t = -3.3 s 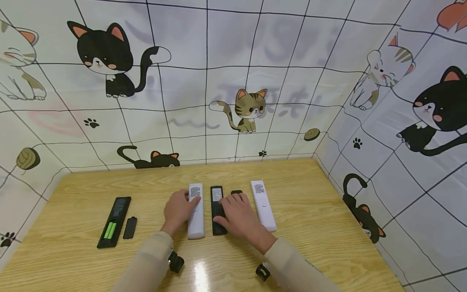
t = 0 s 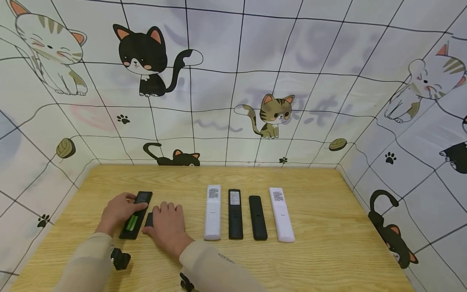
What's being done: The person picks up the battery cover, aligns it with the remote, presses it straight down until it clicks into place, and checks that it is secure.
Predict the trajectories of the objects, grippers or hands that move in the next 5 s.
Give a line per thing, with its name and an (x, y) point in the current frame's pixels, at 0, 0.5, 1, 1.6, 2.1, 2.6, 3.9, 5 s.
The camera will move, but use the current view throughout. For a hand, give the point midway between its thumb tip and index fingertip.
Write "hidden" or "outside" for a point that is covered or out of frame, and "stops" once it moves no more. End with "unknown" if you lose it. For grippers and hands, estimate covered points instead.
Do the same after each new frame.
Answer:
black remote with green batteries: (136, 215) (137, 214) (137, 214) (139, 213) (154, 209) (180, 216) (224, 227) (224, 227)
black battery cover: (150, 221) (152, 220) (155, 221) (162, 220) (176, 218) (204, 214) (226, 228) (225, 238)
left hand: (142, 201) (142, 202) (142, 202) (146, 200) (156, 193) (185, 197) (228, 207) (228, 208)
right hand: (151, 220) (153, 222) (157, 218) (162, 217) (177, 214) (205, 208) (231, 228) (226, 237)

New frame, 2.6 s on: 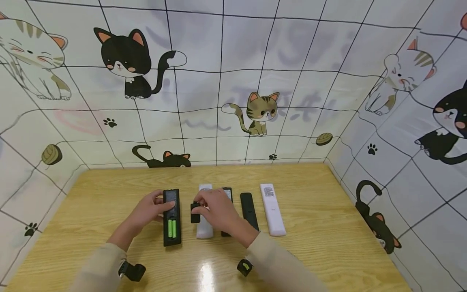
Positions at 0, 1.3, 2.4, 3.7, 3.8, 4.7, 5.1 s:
black remote with green batteries: (171, 217) (215, 224) stops
black battery cover: (195, 213) (217, 225) (216, 235) stops
left hand: (176, 198) (219, 205) stops
right hand: (195, 207) (222, 225) (217, 235) (224, 227) stops

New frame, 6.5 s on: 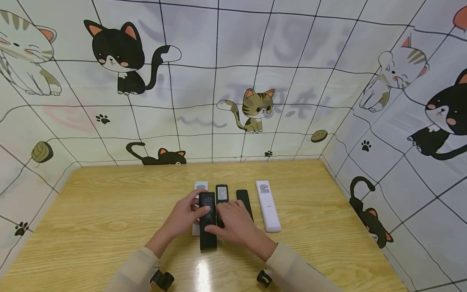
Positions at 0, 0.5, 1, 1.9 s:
black remote with green batteries: (208, 221) (195, 213) (178, 209) (175, 214)
black battery cover: (208, 234) (195, 227) (177, 222) (174, 225)
left hand: (212, 199) (197, 190) (182, 186) (176, 195)
right hand: (214, 222) (215, 216) (223, 212) (227, 212)

